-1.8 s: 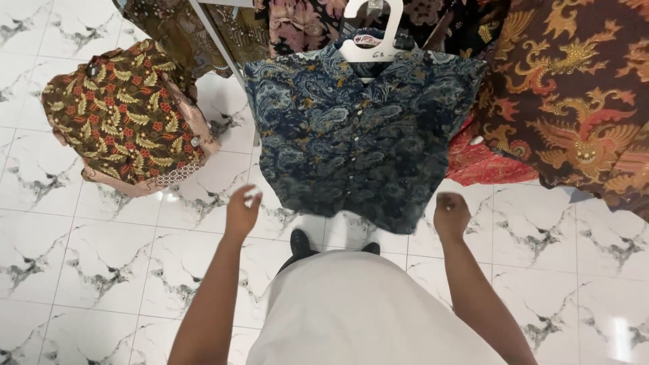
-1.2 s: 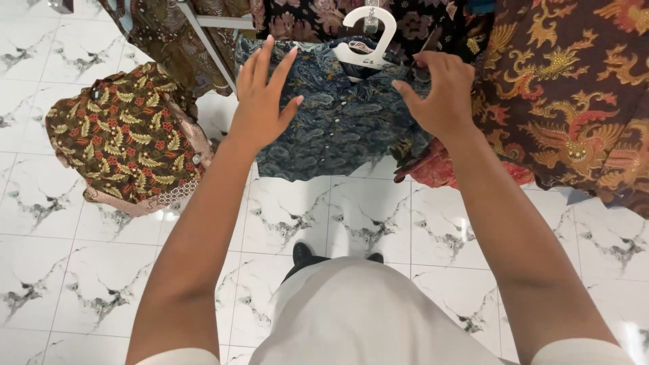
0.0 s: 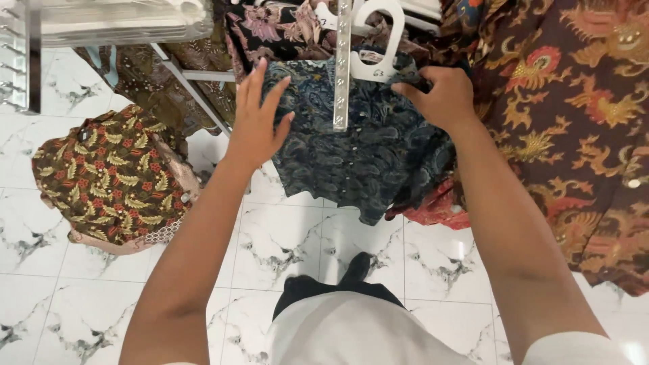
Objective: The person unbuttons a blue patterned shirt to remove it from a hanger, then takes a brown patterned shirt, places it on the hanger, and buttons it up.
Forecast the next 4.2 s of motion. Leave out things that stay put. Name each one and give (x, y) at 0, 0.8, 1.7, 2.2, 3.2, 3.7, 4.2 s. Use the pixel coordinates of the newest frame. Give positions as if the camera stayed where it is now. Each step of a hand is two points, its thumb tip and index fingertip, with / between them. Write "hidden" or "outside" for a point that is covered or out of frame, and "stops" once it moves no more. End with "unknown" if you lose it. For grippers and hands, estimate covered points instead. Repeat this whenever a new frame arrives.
blue paisley shirt: (360, 137) (335, 91) (337, 88) (339, 85) (343, 89) (338, 86) (333, 100)
white plastic hanger: (373, 66) (350, 30) (350, 29) (347, 28) (343, 19) (337, 10) (344, 24)
clear plastic hanger: hidden hidden (402, 16) (399, 19) outside outside hidden
left hand: (291, 109)/(289, 79) (277, 54)/(274, 19) (274, 29)/(274, 9) (272, 28)/(274, 7) (273, 32)/(276, 9) (271, 48)/(264, 15) (293, 135)/(289, 117)
right hand: (396, 90)/(429, 99) (371, 42)/(395, 22) (400, 36)/(403, 31) (407, 38)/(414, 18) outside outside unknown

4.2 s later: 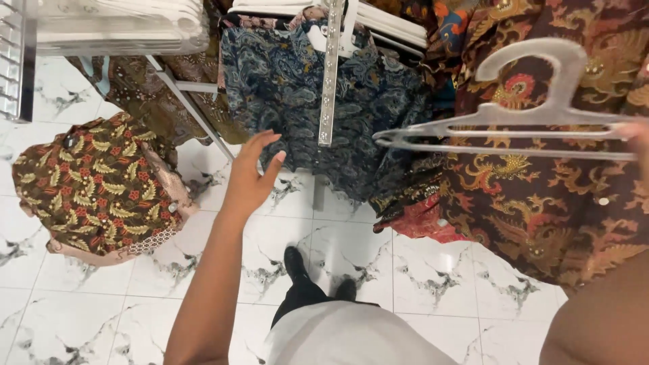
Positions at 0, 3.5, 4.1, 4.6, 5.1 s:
brown patterned shirt: (548, 167) (597, 145) (597, 287) (460, 325) (367, 298)
left hand: (283, 151)/(279, 132) outside (628, 322)/(640, 313) (368, 348)/(344, 336) (260, 316)/(272, 299)

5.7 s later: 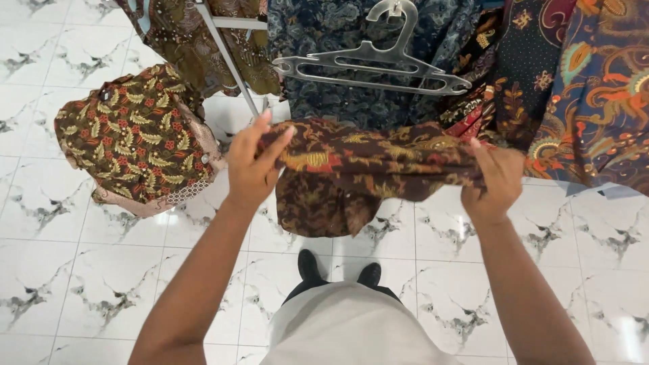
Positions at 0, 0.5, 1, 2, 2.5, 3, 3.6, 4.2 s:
brown patterned shirt: (365, 167) (353, 238) (353, 207) (355, 250) (362, 206) (353, 239) (390, 215) (398, 206)
left hand: (280, 156)/(294, 136) (287, 212)/(291, 210) (300, 242)/(293, 239) (285, 235)/(284, 236) (293, 253)/(297, 250) (299, 212)/(304, 213) (320, 199)/(330, 191) (345, 208)/(341, 196)
right hand: (471, 176)/(463, 147) (419, 232)/(415, 230) (421, 263)/(420, 262) (426, 249)/(423, 251) (436, 262)/(431, 260) (419, 239)/(408, 230) (458, 206)/(462, 231) (446, 188)/(453, 208)

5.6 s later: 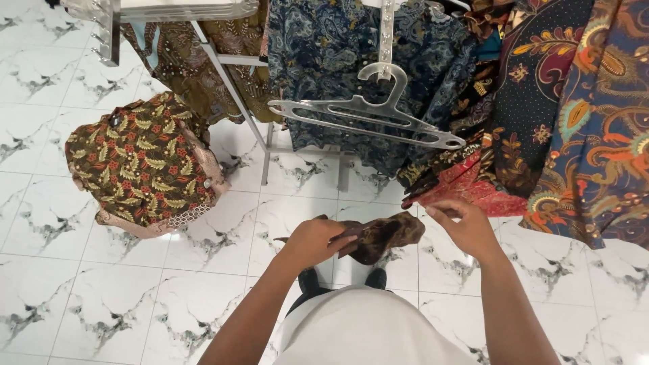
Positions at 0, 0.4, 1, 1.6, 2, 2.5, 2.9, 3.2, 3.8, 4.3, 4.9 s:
clear plastic hanger: (367, 116) (364, 116) (371, 112) (430, 218) (408, 226) (391, 232) (386, 229) (378, 204) (356, 182) (347, 187) (361, 184)
brown patterned shirt: (373, 237) (344, 239) (327, 242) (348, 202) (372, 219) (356, 236) (355, 233) (343, 201) (352, 170) (367, 196) (373, 199)
left hand: (351, 238)/(343, 239) (350, 242)/(336, 253) (323, 228)/(325, 233) (333, 200)/(328, 219) (373, 214)/(364, 216) (381, 232)/(374, 224) (370, 231)/(369, 214) (356, 177)/(361, 174) (347, 162)/(368, 145) (337, 165)/(359, 143) (328, 143)/(342, 129)
right hand: (427, 209)/(430, 205) (408, 140)/(428, 107) (407, 136)/(408, 143) (443, 236)/(451, 230) (428, 234)/(434, 233) (410, 235)/(414, 240) (409, 232)/(413, 240) (403, 222)/(397, 229) (371, 201)/(383, 198) (404, 200)/(408, 199) (427, 239)/(427, 235)

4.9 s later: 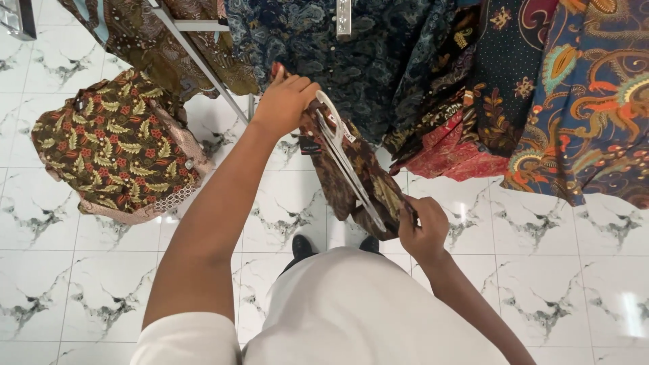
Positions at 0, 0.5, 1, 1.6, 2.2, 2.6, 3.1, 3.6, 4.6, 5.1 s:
clear plastic hanger: (340, 152) (358, 126) (353, 112) (327, 90) (323, 93) (332, 91) stops
brown patterned shirt: (350, 167) (347, 154) (349, 143) (335, 127) (330, 125) (336, 122) (331, 123) (337, 117) (341, 133) (345, 140)
left hand: (302, 110)/(314, 94) (308, 123)/(306, 99) (311, 131)/(310, 106) (299, 104)/(296, 72) (295, 87)/(257, 90) (226, 120)/(219, 103) (179, 172)/(171, 170) (208, 190)/(197, 188) (335, 187)/(335, 171) (346, 190)/(328, 181)
right hand: (405, 205)/(405, 201) (404, 186)/(406, 180) (367, 160)/(378, 143) (351, 85)/(370, 66) (387, 98)/(400, 91) (438, 115)/(451, 112) (430, 174)/(445, 186) (334, 148)/(345, 150) (352, 209)/(352, 204) (346, 227)/(344, 225)

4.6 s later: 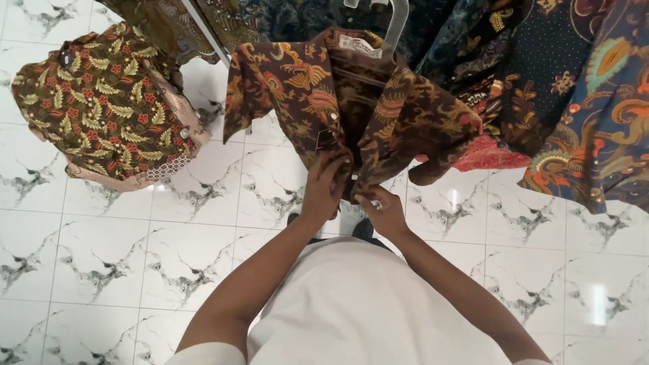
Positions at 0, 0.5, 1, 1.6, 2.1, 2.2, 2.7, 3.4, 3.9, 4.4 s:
left hand: (344, 172)/(345, 155) (354, 175)/(336, 164) (335, 181)/(329, 171) (346, 186)/(346, 181) (352, 180)/(355, 175) (354, 182)/(356, 175) (361, 186)/(361, 179) (364, 181)/(364, 169) (351, 184)/(365, 172) (363, 186)/(364, 181)
right hand: (359, 195)/(359, 190) (352, 214)/(350, 211) (364, 201)/(362, 202) (364, 191)/(364, 189) (364, 182)/(362, 183) (364, 183)/(363, 183) (365, 185)/(366, 183) (367, 185)/(370, 186) stops

